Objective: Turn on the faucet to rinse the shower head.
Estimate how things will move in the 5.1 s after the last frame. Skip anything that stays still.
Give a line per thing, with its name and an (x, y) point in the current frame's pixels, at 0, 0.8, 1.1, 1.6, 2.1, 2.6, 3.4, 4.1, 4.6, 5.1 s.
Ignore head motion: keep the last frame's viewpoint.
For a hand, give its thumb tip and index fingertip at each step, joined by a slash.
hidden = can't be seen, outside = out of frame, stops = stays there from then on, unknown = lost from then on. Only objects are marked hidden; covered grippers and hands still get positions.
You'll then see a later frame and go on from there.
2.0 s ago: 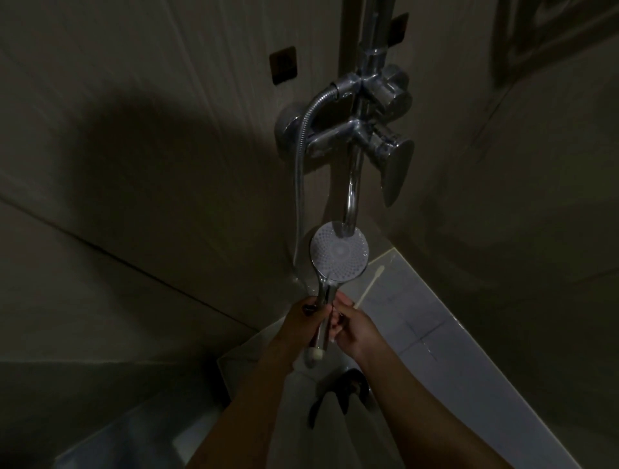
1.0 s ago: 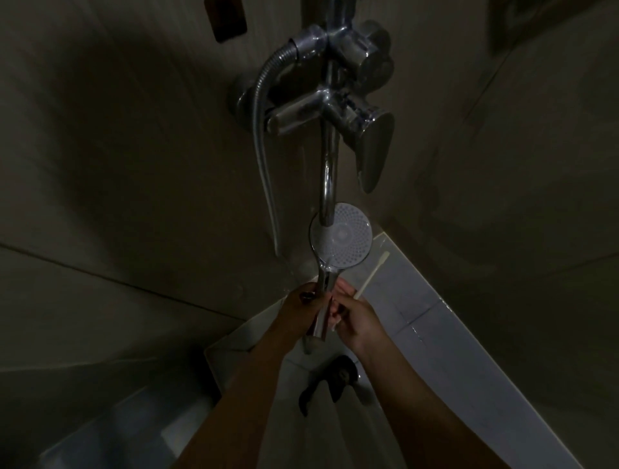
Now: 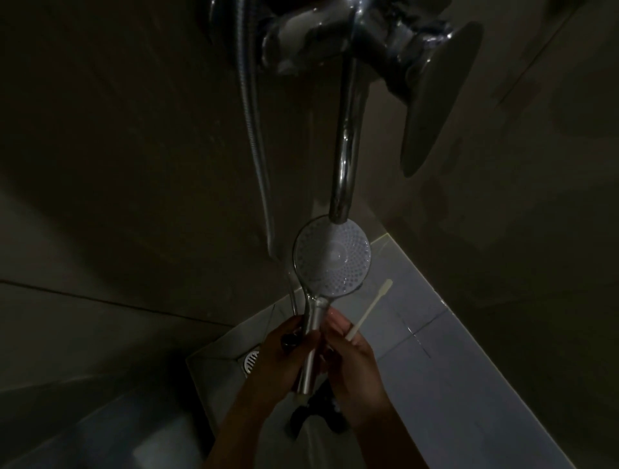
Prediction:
chrome handheld shower head: (331, 259) (348, 228) (365, 225) (343, 257) (327, 252) (357, 261) (354, 253) (335, 256) (336, 249) (341, 251)
cream toothbrush with dark bristles: (364, 317) (380, 286) (393, 286) (369, 318) (355, 308) (379, 301) (349, 276) (337, 258) (337, 260) (345, 270)
left hand: (320, 330)/(325, 322) (335, 299)/(339, 295) (348, 296)/(351, 290) (332, 327)/(330, 319) (316, 324)/(316, 313) (343, 336)/(340, 319) (342, 330)/(341, 316) (324, 329)/(324, 317) (328, 324)/(327, 308) (331, 327)/(330, 308)
right hand: (323, 330)/(319, 311) (339, 297)/(336, 278) (348, 296)/(349, 276) (327, 326)/(328, 307) (316, 324)/(315, 303) (362, 304)/(349, 304) (359, 290)/(348, 288) (347, 269)/(343, 275) (348, 268)/(343, 274) (358, 282)/(352, 286)

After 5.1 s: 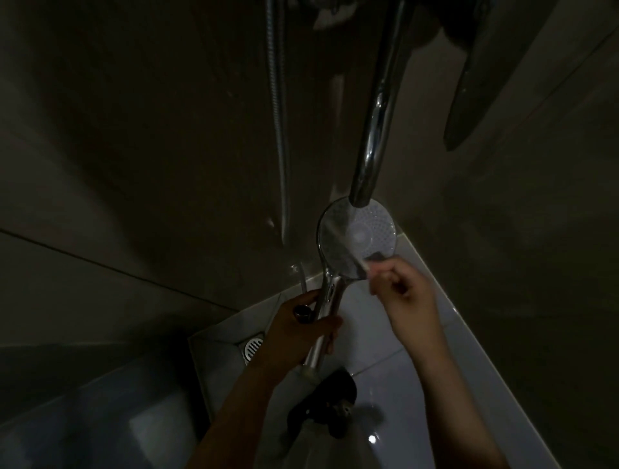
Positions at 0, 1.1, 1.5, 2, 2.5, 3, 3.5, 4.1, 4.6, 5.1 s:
chrome handheld shower head: (357, 240) (358, 231) (357, 233) (353, 236) (344, 255) (368, 228) (362, 259) (379, 250) (418, 260) (513, 178)
cream toothbrush with dark bristles: (360, 260) (377, 285) (396, 295) (430, 295) (433, 295) (434, 298) (420, 301) (447, 280) (528, 279) (604, 159)
flexible metal shower hose: (284, 235) (288, 237) (284, 242) (286, 241) (285, 245) (279, 239) (290, 244) (272, 233) (284, 250) (284, 241)
left hand: (339, 319)/(340, 300) (343, 309)/(345, 293) (346, 313)/(347, 301) (341, 317)/(343, 304) (325, 340)/(326, 316) (343, 310)/(340, 284) (334, 340)/(338, 319) (343, 342)/(346, 330) (376, 361)/(382, 343) (448, 346)/(459, 319)
right hand: (372, 274)/(366, 278) (390, 297)/(386, 303) (406, 307)/(400, 311) (435, 309)/(428, 310) (438, 310)/(429, 310) (439, 315)/(432, 316) (423, 318)/(416, 318) (450, 301)/(439, 303) (511, 307)/(504, 306) (577, 179)/(530, 187)

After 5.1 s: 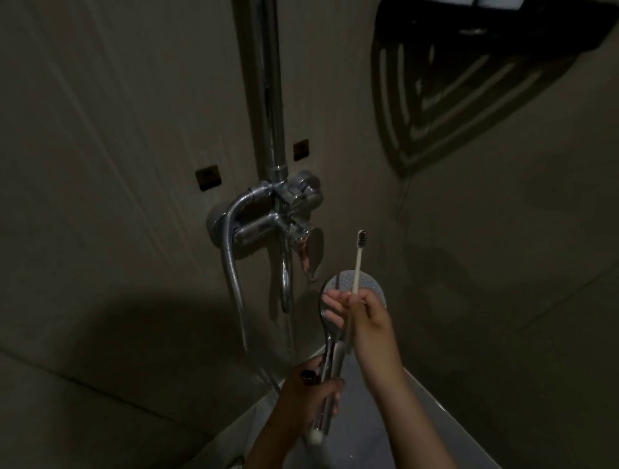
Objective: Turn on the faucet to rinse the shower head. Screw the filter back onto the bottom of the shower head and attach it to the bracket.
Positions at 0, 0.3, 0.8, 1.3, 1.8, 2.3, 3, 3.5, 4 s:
chrome handheld shower head: (348, 288) (356, 279) (356, 289) (370, 256) (525, 204) hidden hidden hidden hidden
cream toothbrush with dark bristles: (356, 283) (343, 275) (334, 278) (388, 273) (606, 283) outside hidden hidden outside
flexible metal shower hose: (244, 343) (246, 337) (245, 335) (246, 352) (265, 448) outside outside outside outside
left hand: (340, 384)/(343, 367) (335, 369)/(336, 354) (336, 365)/(338, 354) (352, 337)/(355, 326) (478, 335)/(481, 316) outside unknown
right hand: (351, 292)/(337, 297) (336, 281)/(324, 285) (327, 282)/(318, 291) (379, 275)/(367, 278) (601, 280)/(552, 272) outside outside outside outside

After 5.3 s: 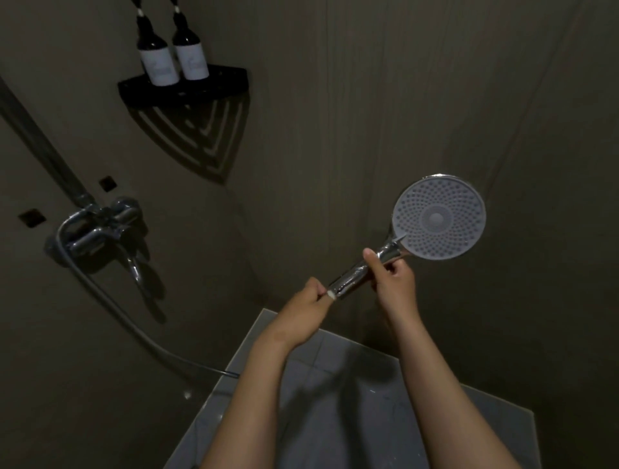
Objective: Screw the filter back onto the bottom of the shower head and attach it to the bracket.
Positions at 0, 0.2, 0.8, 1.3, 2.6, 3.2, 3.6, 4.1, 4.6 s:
chrome handheld shower head: (437, 219) (436, 219) (442, 229) (440, 233) (461, 235) (456, 236) (454, 236) (444, 231) (443, 231)
flexible metal shower hose: (160, 349) (157, 349) (144, 382) (154, 347) (161, 364) (156, 386) (159, 366) (162, 372) (160, 378)
left hand: (334, 292)/(328, 299) (334, 307)/(332, 303) (331, 299)/(329, 297) (332, 308)/(326, 292) (343, 309)/(344, 311) (344, 311)/(339, 308) (342, 319)/(334, 305) (339, 317)/(341, 310) (345, 327)/(335, 305)
right hand: (365, 250)/(366, 256) (368, 252)/(370, 257) (370, 256)/(372, 261) (366, 259)/(370, 268) (377, 263)/(381, 267) (377, 265)/(382, 267) (377, 264)/(382, 266) (374, 266)/(379, 268) (373, 265)/(377, 265)

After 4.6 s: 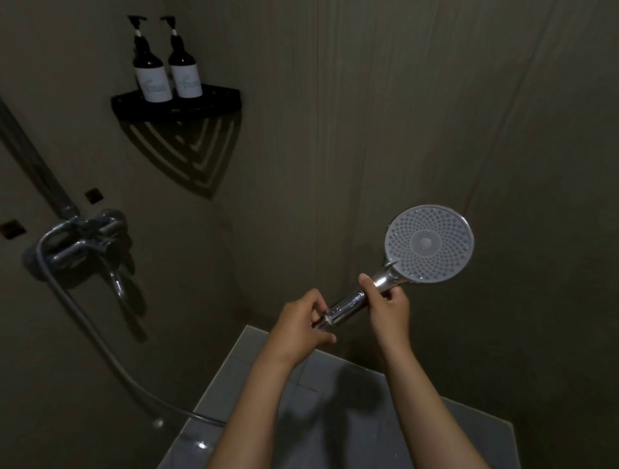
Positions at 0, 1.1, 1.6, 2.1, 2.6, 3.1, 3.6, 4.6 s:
chrome handheld shower head: (427, 245) (431, 235) (437, 235) (443, 236) (454, 240) (455, 243) (456, 246) (470, 256)
flexible metal shower hose: (150, 395) (147, 398) (153, 379) (146, 387) (147, 392) (148, 382) (142, 395) (137, 405)
left hand: (337, 339)/(327, 316) (336, 327)/(339, 312) (340, 334)/(334, 306) (328, 309)/(339, 328) (337, 323)/(333, 313) (326, 304)/(340, 331) (333, 320)/(327, 320) (336, 307)/(334, 306)
right hand: (363, 277)/(366, 277) (369, 272)/(373, 275) (370, 268)/(372, 272) (375, 264)/(373, 270) (379, 264)/(378, 270) (384, 265)/(382, 276) (383, 264)/(380, 278) (391, 261)/(385, 273)

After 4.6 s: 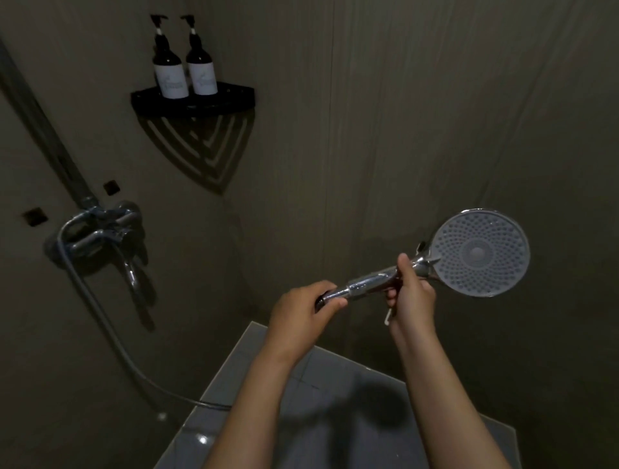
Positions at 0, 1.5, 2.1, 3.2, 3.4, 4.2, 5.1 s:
chrome handheld shower head: (478, 253) (480, 239) (472, 217) (462, 216) (433, 215) (278, 165) (250, 167)
cream toothbrush with dark bristles: (391, 313) (396, 310) (408, 231) (391, 295) (370, 297) (237, 191) (222, 194)
flexible metal shower hose: (155, 383) (159, 368) (162, 375) (193, 364) (190, 373) (117, 330) (124, 327)
left hand: (344, 299)/(342, 299) (355, 309)/(346, 304) (348, 298)/(350, 319) (346, 290)/(347, 300) (330, 294)/(329, 297) (195, 248)/(211, 245) (106, 206)/(116, 199)
right hand: (400, 256)/(393, 268) (401, 251)/(400, 263) (395, 241)/(400, 256) (389, 236)/(390, 247) (365, 237)/(367, 247) (222, 226)/(225, 225) (211, 223)/(217, 228)

